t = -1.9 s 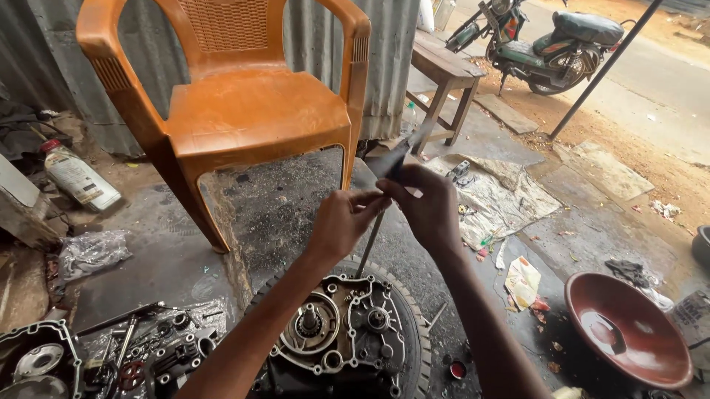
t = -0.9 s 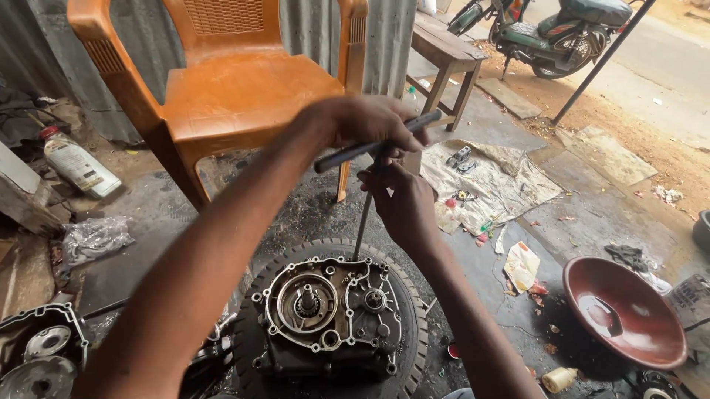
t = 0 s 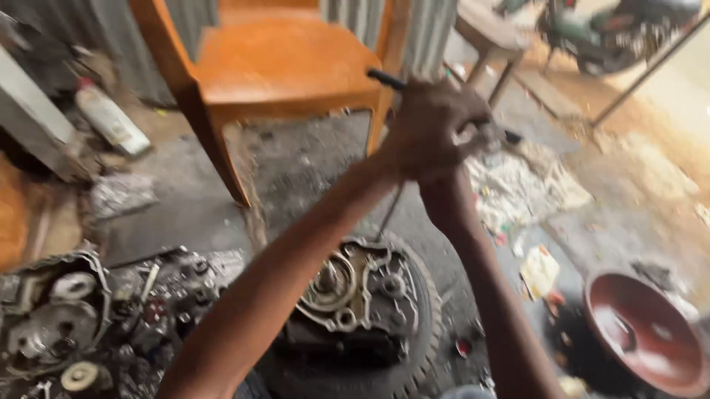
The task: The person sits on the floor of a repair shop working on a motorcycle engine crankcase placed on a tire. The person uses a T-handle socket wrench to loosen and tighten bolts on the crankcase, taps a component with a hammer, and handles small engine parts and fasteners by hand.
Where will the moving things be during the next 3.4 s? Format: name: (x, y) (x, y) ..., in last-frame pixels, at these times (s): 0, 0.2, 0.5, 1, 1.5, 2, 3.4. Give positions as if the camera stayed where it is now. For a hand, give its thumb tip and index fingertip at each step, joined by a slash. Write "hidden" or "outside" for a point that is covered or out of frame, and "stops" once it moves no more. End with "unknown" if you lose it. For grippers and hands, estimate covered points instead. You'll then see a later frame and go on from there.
T-handle socket wrench: (419, 155) (419, 132) (359, 150) (278, 209) (274, 217) (270, 202) (252, 211)
left hand: (491, 125)/(477, 112) (432, 103)/(418, 41) (317, 225)/(319, 203) (287, 266)/(289, 254) (286, 273)/(287, 261) (280, 248)/(273, 224) (282, 153)/(290, 173)
right hand: (420, 163)/(414, 148) (422, 120)/(421, 111) (359, 116)/(350, 108) (247, 209)/(228, 187) (241, 229)/(214, 200) (256, 197)/(256, 186) (354, 285)/(353, 274)

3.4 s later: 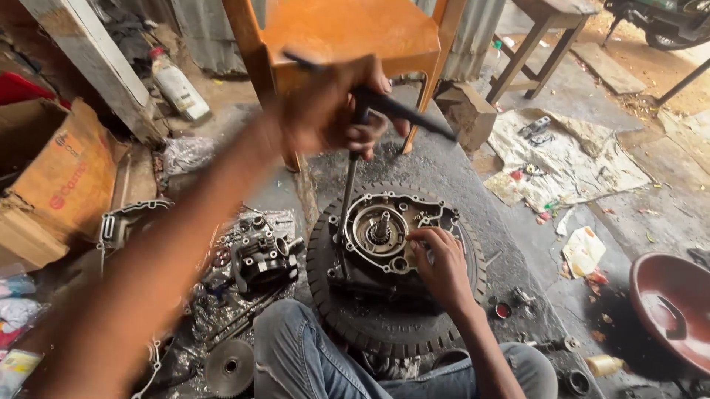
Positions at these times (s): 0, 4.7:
T-handle socket wrench: (354, 157) (350, 183)
left hand: (387, 107)/(388, 127) (366, 123)/(363, 145)
right hand: (414, 249)/(413, 240) outside

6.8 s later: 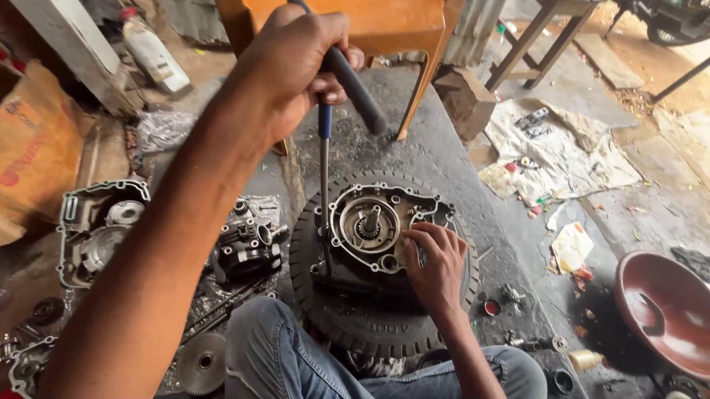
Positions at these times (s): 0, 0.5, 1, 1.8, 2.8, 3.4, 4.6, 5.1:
T-handle socket wrench: (325, 139) (325, 138) hidden hidden (332, 132) (347, 188) (352, 227) (341, 253)
left hand: (340, 37)/(337, 42) (331, 9)/(359, 49) (419, 75)/outside (394, 102)/(273, 27) (362, 62)/(306, 113) (340, 239)/(345, 227) (350, 279)/(350, 262) (270, 92)/(291, 101)
right hand: (406, 241)/(405, 232) (385, 190)/(417, 125) (420, 86)/(391, 16) (321, 141)/(316, 58) (352, 97)/(357, 66) (335, 150)/(340, 124) (339, 202)/(365, 177) (339, 209)/(360, 198)

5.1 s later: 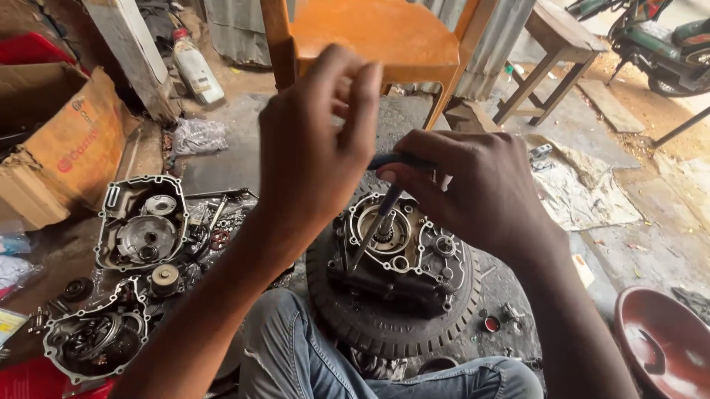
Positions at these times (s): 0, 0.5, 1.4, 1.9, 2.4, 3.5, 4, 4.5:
T-handle socket wrench: (384, 208) (381, 195) (388, 214) (387, 189) (354, 205) (442, 251) (447, 232) (453, 213)
left hand: (355, 76)/(361, 87) (321, 166)/(346, 159) (341, 128)/(369, 121) (404, 98)/(374, 137) (287, 37)/(312, 33) (425, 193)/(424, 147) (512, 200)/(445, 172) (493, 141)/(443, 106)
right hand: (388, 171)/(401, 168) (371, 147)/(392, 153) (399, 190)/(407, 169) (389, 160)/(409, 154) (342, 162)/(367, 147) (465, 238)/(440, 176) (465, 205)/(462, 191) (454, 178)/(472, 169)

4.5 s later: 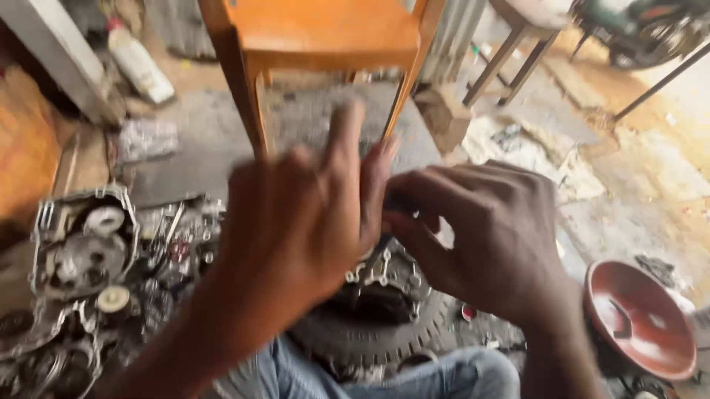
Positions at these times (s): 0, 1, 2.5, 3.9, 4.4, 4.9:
T-handle socket wrench: (388, 227) (484, 247) (480, 261) (504, 223) (526, 239) (547, 216)
left hand: (421, 143)/(368, 103) (439, 297)/(446, 290) (492, 133)/(502, 91) (465, 260)/(460, 254) (548, 128)/(528, 151) (546, 67)/(548, 75)
right hand: (388, 187)/(408, 175) (536, 212)/(535, 191) (504, 244)/(525, 240) (571, 193)/(568, 165) (547, 211)/(541, 188) (571, 183)/(577, 169)

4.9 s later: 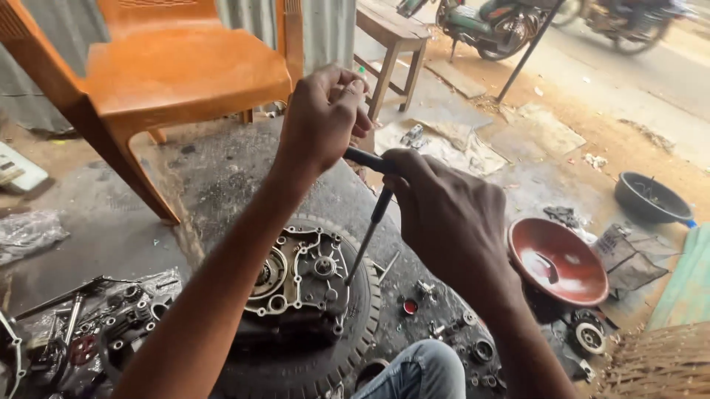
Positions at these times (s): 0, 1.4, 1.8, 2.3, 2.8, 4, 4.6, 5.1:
T-handle socket wrench: (378, 211) (357, 210) (375, 171) (364, 159) (360, 158) (357, 136) (335, 147) (311, 113)
left hand: (356, 82)/(364, 87) (367, 60)/(380, 67) (362, 218)/(371, 215) (335, 180)/(344, 156) (349, 42)/(341, 64) (321, 188)/(334, 164) (323, 214)/(311, 228) (277, 113)/(288, 107)
right hand: (387, 178)/(389, 164) (362, 184)/(351, 173) (388, 140)/(380, 127) (372, 133)/(362, 115) (369, 126)/(369, 109) (359, 88)/(366, 85) (324, 98)/(317, 88) (315, 91)/(301, 76)

